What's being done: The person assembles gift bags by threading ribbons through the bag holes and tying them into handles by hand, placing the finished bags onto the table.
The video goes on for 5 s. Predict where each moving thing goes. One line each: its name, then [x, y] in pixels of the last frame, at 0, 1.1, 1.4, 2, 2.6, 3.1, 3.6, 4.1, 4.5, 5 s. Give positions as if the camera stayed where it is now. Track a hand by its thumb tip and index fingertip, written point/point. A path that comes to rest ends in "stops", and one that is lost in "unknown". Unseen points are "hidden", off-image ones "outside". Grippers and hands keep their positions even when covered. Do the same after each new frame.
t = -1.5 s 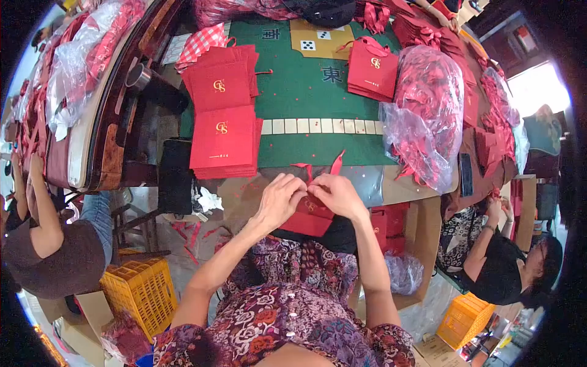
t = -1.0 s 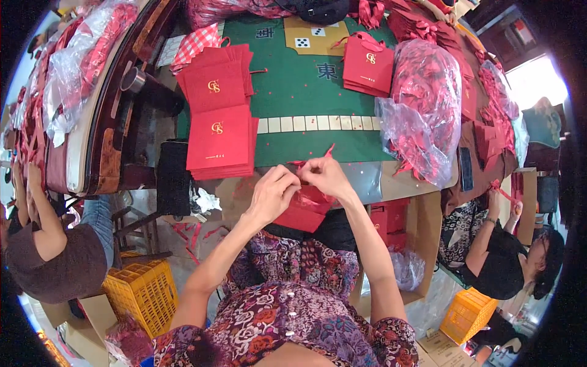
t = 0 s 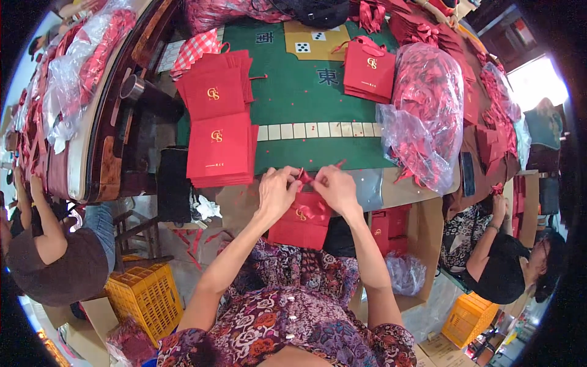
red gift bag with gold logo: [299, 220] [307, 220] [308, 221] [314, 212] [320, 229] [354, 97] [402, 43] [354, 30] [355, 31] [361, 61]
red satin ribbon: [309, 182] [312, 176] [313, 175] [328, 174] [329, 169] [292, 70] [336, 34] [321, 34] [312, 26] [316, 48]
left hand: [297, 183]/[295, 174] [305, 178]/[303, 178] [306, 180]/[303, 178] [304, 190]/[296, 168] [304, 220]/[300, 188] [294, 111]/[283, 91] [322, 53]/[313, 36] [312, 61]/[321, 52] [297, 39]/[287, 28] [315, 68]/[303, 51]
right hand: [315, 182]/[320, 180] [312, 176]/[311, 174] [313, 175]/[311, 173] [334, 165]/[330, 169] [339, 147]/[336, 149] [352, 166]/[354, 162] stops

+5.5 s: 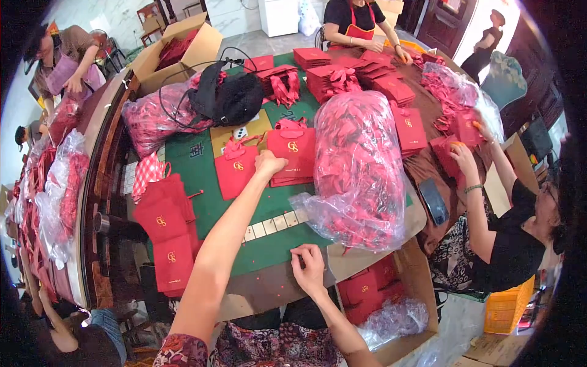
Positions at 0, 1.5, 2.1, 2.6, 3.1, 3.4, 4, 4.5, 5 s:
stack of red gift bags with ribbon handles: [293, 155] [299, 161] [277, 167] [279, 166] [278, 162] [284, 162] [289, 154] [277, 168] [277, 168]
left hand: [288, 162]/[270, 157] [300, 157]/[296, 140] [254, 166]/[234, 166] [260, 166]/[240, 163] [271, 158]/[249, 158] [270, 158]/[257, 154] [276, 244]/[270, 228] [268, 290]/[261, 278] [197, 313]/[195, 306]
right hand: [295, 256]/[295, 252] [299, 253]/[299, 250] [299, 193]/[305, 190] [311, 173]/[308, 172] [302, 171]/[291, 167] [296, 171]/[302, 168] [312, 155]/[307, 156] [299, 207]/[301, 197] [261, 305]/[255, 304]

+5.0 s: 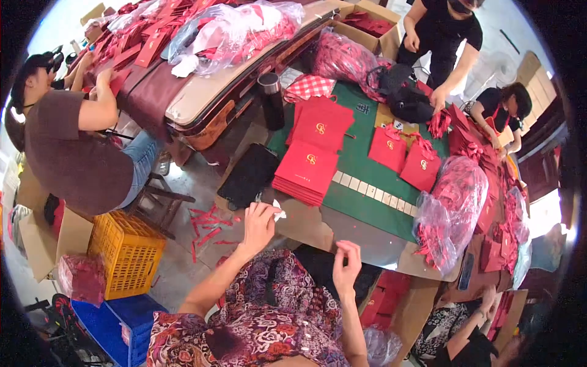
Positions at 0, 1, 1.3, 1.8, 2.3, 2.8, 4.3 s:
crumpled white tissue: [277, 211] hidden hidden hidden [299, 227] [274, 200] [274, 200]
red gift bag with gold logo: [307, 166] [307, 166] [307, 166] [307, 166] [307, 166] [309, 166] [360, 233]
left hand: [271, 219]/[278, 212] outside outside outside [284, 236]/[284, 229] [260, 211]/[261, 202] [336, 260]/[350, 244]
right hand: [341, 249]/[340, 244] outside outside outside [344, 266]/[349, 256] [317, 187]/[328, 192] [406, 259]/[408, 257]

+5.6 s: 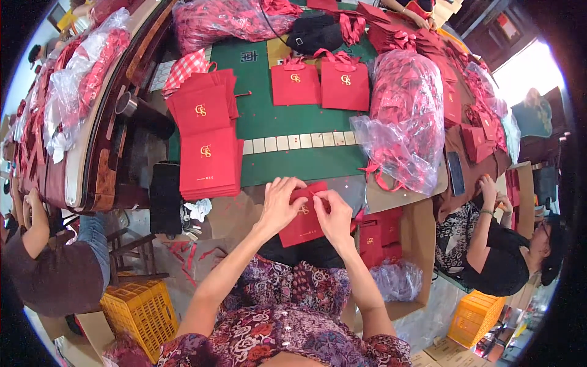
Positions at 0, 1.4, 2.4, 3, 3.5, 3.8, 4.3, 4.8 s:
red gift bag with gold logo: [303, 216] [302, 220] [290, 225] [298, 219] [288, 211] stops
red satin ribbon: [356, 218] [354, 219] [327, 242] [329, 239] [315, 203] [314, 201] stops
left hand: [305, 200]/[302, 187] [302, 200]/[307, 192] [307, 219]/[309, 217] [305, 211]/[308, 207] [298, 192]/[296, 186] [292, 183]/[289, 176] [309, 215]/[309, 204] [295, 223]/[297, 217]
right hand: [316, 198]/[321, 196] [312, 200]/[316, 199] [314, 210]/[308, 210] [308, 204]/[303, 202] [332, 176]/[330, 173] [326, 227]/[333, 220] [320, 211]/[326, 211] [307, 211]/[310, 209]

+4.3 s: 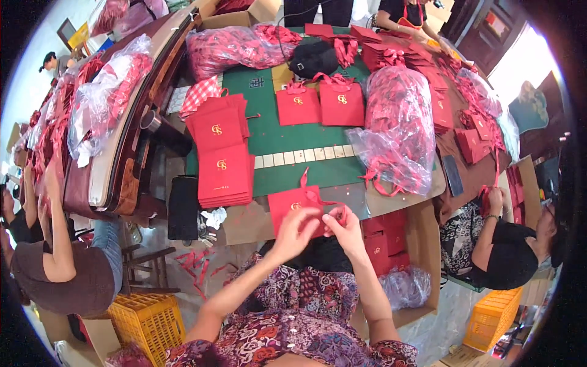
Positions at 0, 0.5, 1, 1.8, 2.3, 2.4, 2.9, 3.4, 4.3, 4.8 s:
red gift bag with gold logo: [296, 212] [296, 212] [296, 212] [297, 218] [302, 219] [301, 219] [303, 221] [307, 217] [298, 230] [294, 227]
red satin ribbon: [322, 203] [318, 204] [308, 197] [306, 194] [304, 195] [304, 195] [305, 198] [306, 196] [311, 239] [300, 233]
left hand: [314, 220]/[314, 210] [302, 229]/[304, 223] [286, 217]/[288, 213] [283, 215]/[274, 195] [284, 219]/[280, 200] [285, 220]/[281, 201] [280, 212]/[283, 205] [283, 213]/[286, 208] [285, 219]/[287, 217] [279, 208]/[281, 206]
right hand: [324, 216]/[329, 216] [312, 216]/[314, 214] [300, 218]/[307, 207] [291, 207]/[296, 205] [291, 210]/[296, 209] [292, 211]/[297, 210] [291, 214]/[297, 214] [291, 214]/[295, 212] [294, 211]/[298, 213] [290, 201]/[292, 205]

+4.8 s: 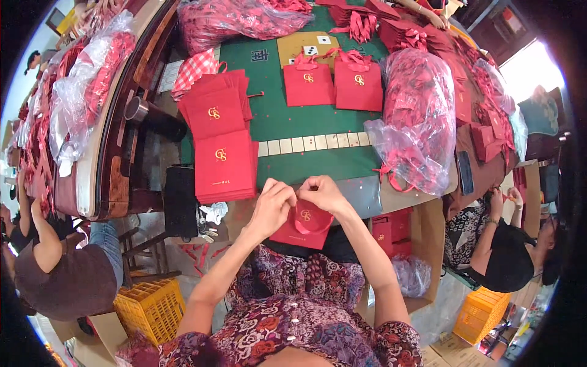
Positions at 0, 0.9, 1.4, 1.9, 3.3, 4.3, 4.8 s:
red satin ribbon: [310, 229] [317, 213] [317, 216] [318, 218] [314, 178] stops
red satin ribbon: hidden hidden hidden hidden [380, 173] [373, 199] [371, 202]
left hand: [287, 202]/[290, 201] [305, 183]/[301, 178] [308, 184]/[305, 183] [309, 186]/[306, 185] [317, 234]/[315, 213] [311, 210]/[316, 196] [312, 209]/[318, 198]
right hand: [299, 192]/[301, 196] [317, 179]/[324, 179] [313, 182]/[314, 181] [313, 183]/[313, 184] [371, 181]/[375, 178] [325, 207]/[330, 206] [324, 203]/[328, 203]

